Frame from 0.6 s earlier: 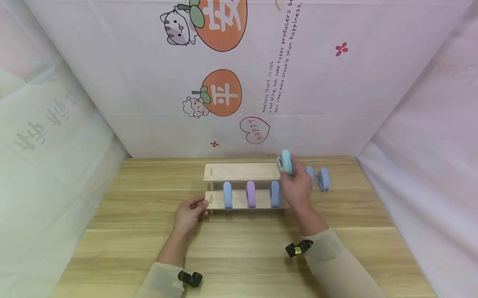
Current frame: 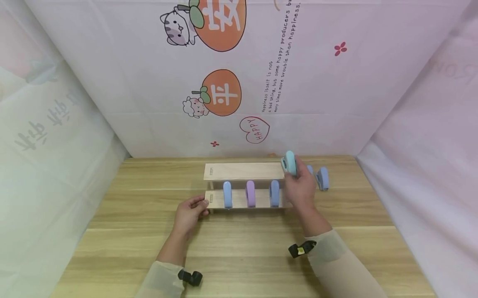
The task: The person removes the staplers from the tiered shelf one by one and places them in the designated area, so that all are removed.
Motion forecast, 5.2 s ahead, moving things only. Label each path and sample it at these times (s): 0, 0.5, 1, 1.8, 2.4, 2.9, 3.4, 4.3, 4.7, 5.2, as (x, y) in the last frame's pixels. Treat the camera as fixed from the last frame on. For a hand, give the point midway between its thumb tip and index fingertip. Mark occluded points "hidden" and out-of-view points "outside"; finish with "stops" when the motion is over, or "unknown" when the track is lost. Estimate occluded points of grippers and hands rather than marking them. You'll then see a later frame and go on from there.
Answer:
mint green stapler: (290, 163) (294, 165) (301, 165) (310, 167) (318, 169) (329, 171) (336, 173) (340, 175) (338, 177) (337, 178)
right hand: (298, 165) (301, 166) (307, 166) (316, 169) (324, 172) (336, 173) (343, 175) (348, 177) (346, 179) (343, 180)

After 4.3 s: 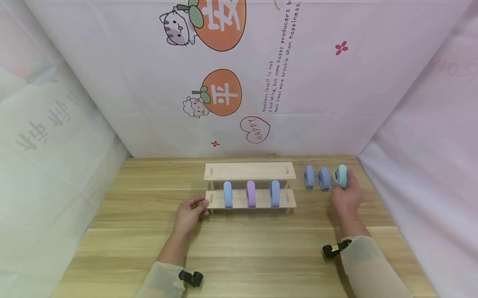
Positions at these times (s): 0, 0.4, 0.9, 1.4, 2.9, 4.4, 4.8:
right hand: (349, 177) (347, 179) (344, 180) (343, 180) (343, 171) (315, 182) (304, 183)

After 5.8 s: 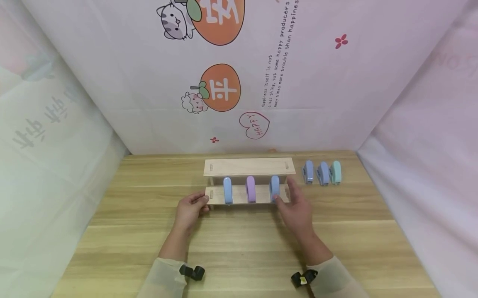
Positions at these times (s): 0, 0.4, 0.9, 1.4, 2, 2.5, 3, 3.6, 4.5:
grayish blue stapler: (275, 188) (275, 188) (275, 188) (273, 188) (273, 189) (282, 189) (289, 189) (300, 189) (307, 189)
right hand: (287, 187) (279, 190) (278, 189) (278, 188) (279, 189) (287, 188) (295, 189) (305, 189) (313, 189)

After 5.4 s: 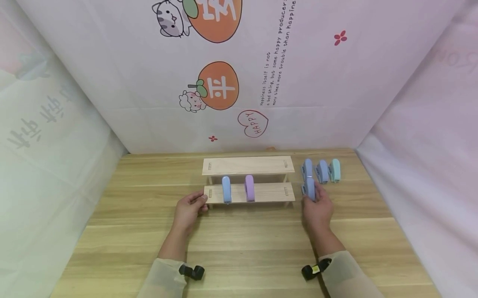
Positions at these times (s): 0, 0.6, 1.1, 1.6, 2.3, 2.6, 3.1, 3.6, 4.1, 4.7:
right hand: (316, 189) (315, 189) (315, 189) (316, 188) (318, 186) (316, 186) (304, 185) (292, 187) (280, 190) (267, 193)

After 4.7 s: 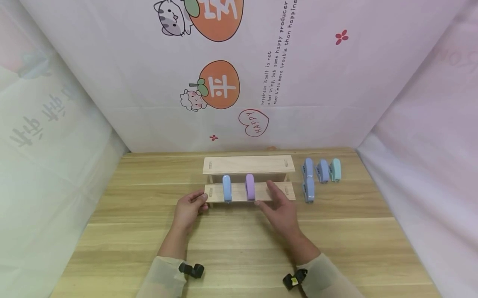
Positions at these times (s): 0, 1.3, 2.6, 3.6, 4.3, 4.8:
purple stapler: (250, 186) (250, 186) (252, 187) (268, 185) (282, 186) (287, 187)
right hand: (268, 192) (254, 187) (257, 187) (274, 185) (286, 185) (292, 187)

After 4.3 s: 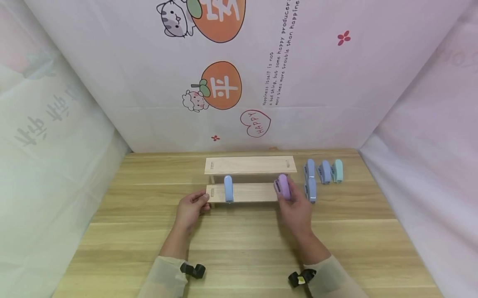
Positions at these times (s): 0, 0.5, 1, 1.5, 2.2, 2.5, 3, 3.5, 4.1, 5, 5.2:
purple stapler: (283, 186) (289, 188) (294, 188) (301, 189) (312, 191) (316, 191) (327, 191) stops
right hand: (287, 186) (293, 187) (298, 188) (306, 190) (316, 191) (321, 191) (332, 189) stops

